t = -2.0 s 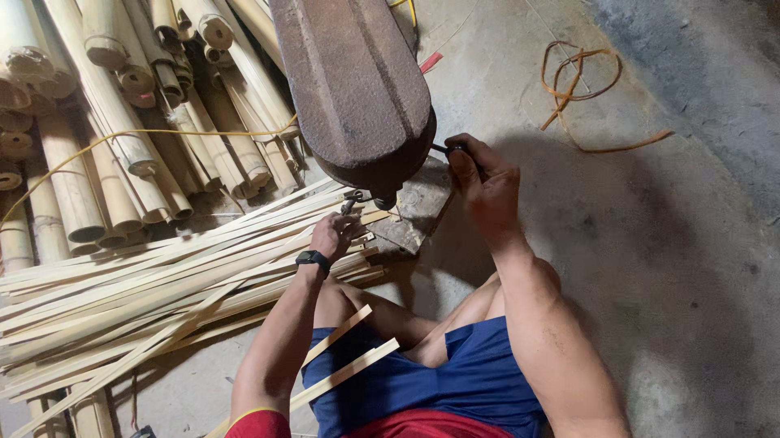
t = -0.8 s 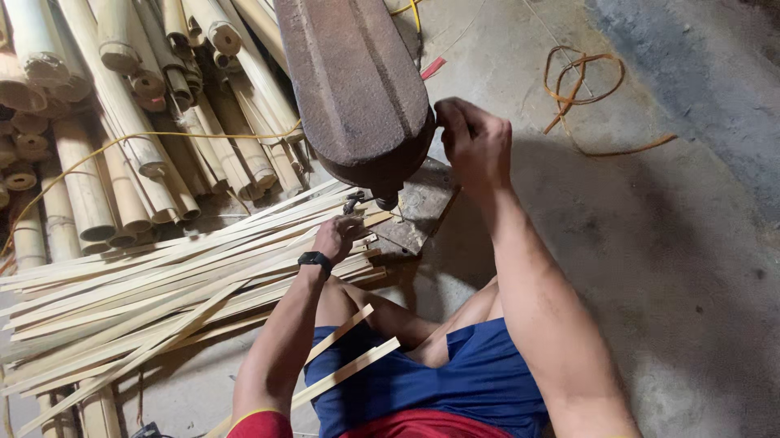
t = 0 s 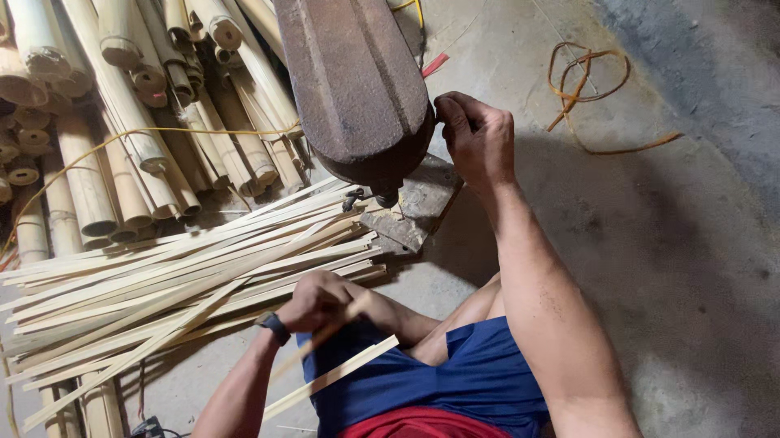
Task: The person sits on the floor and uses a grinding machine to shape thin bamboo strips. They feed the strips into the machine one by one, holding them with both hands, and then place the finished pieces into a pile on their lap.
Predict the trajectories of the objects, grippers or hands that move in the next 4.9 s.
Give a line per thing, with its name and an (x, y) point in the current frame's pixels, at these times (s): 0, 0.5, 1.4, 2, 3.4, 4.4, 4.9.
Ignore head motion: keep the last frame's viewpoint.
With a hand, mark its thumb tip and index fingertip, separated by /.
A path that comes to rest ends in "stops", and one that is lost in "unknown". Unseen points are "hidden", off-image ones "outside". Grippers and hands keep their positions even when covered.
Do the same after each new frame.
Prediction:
drill press lever with black knob: (439, 113) (439, 119) (437, 112) (440, 113) (454, 158) (441, 110) (440, 114)
thin tan bamboo strip: (302, 349) (231, 284) (230, 272) (232, 271) (230, 272) (217, 286) (217, 286)
thin pale bamboo strip: (330, 377) (330, 377) (330, 377) (330, 377) (330, 377) (330, 377) (247, 354)
left hand: (341, 313)/(349, 302) (361, 230)/(352, 229) (357, 222)/(347, 223) (363, 219)/(355, 219) (363, 219)/(358, 219) (343, 274)/(346, 269) (357, 284)/(353, 280)
right hand: (440, 98)/(434, 108) (441, 106)/(436, 110) (437, 99)/(436, 100) (441, 100)/(436, 105) (456, 162)/(453, 152) (440, 90)/(431, 107) (440, 95)/(434, 108)

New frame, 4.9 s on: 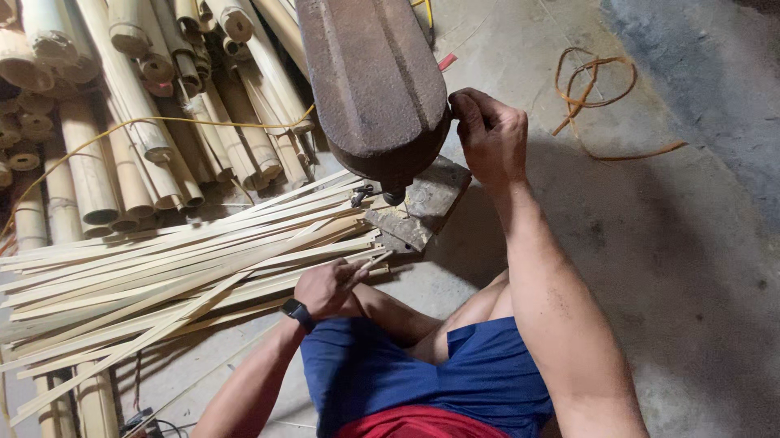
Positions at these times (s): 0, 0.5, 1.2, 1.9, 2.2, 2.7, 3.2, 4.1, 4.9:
drill press lever with black knob: (455, 111) (454, 111) (454, 110) (452, 115) (455, 112) (460, 129) (462, 148) (451, 105) (458, 109)
thin pale bamboo strip: (250, 344) (248, 324) (259, 309) (251, 267) (251, 264) (248, 264) (248, 263) (237, 274) hidden
thin greenish bamboo strip: hidden (328, 319) (328, 319) (328, 319) (328, 319) (328, 319) (328, 319) (328, 319) (258, 320)
left hand: (361, 279)/(356, 275) (353, 242)/(354, 228) (365, 220)/(361, 222) (367, 219)/(363, 217) (368, 215)/(359, 217) (371, 218)/(360, 216) (370, 217)/(360, 216) (357, 227)/(352, 226) (367, 231)/(366, 232)
right hand: (456, 92)/(449, 104) (454, 97)/(445, 107) (455, 96)/(449, 100) (455, 102)/(450, 105) (458, 100)/(449, 106) (468, 122)/(458, 124) (467, 149)/(462, 140) (447, 72)/(439, 82) (455, 76)/(445, 93)

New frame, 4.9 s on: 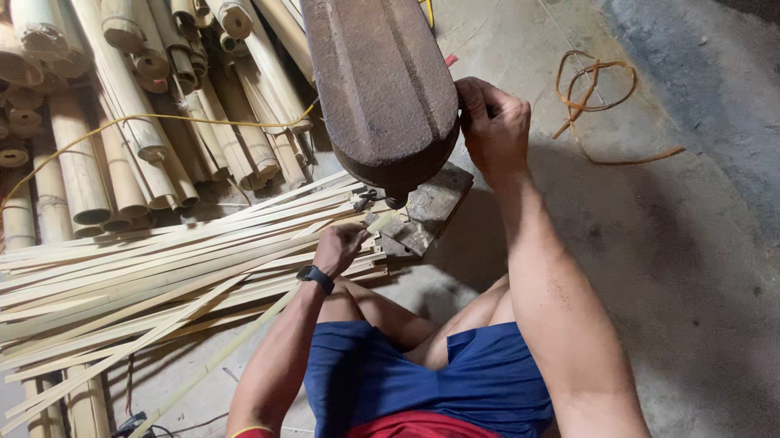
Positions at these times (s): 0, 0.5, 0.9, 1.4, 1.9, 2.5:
drill press lever with black knob: (462, 112) (461, 112) (464, 113) (465, 120) (467, 150) (468, 165)
thin greenish bamboo strip: (256, 325) (220, 283) (222, 272) (220, 270) stops
left hand: (365, 232)/(363, 233) (364, 227)/(361, 226) (373, 219)/(355, 218) stops
right hand: (460, 79)/(449, 96) (459, 80)/(447, 96) (460, 81)/(447, 99) (471, 95)/(457, 106) (472, 151)/(467, 141) (474, 170)/(468, 159)

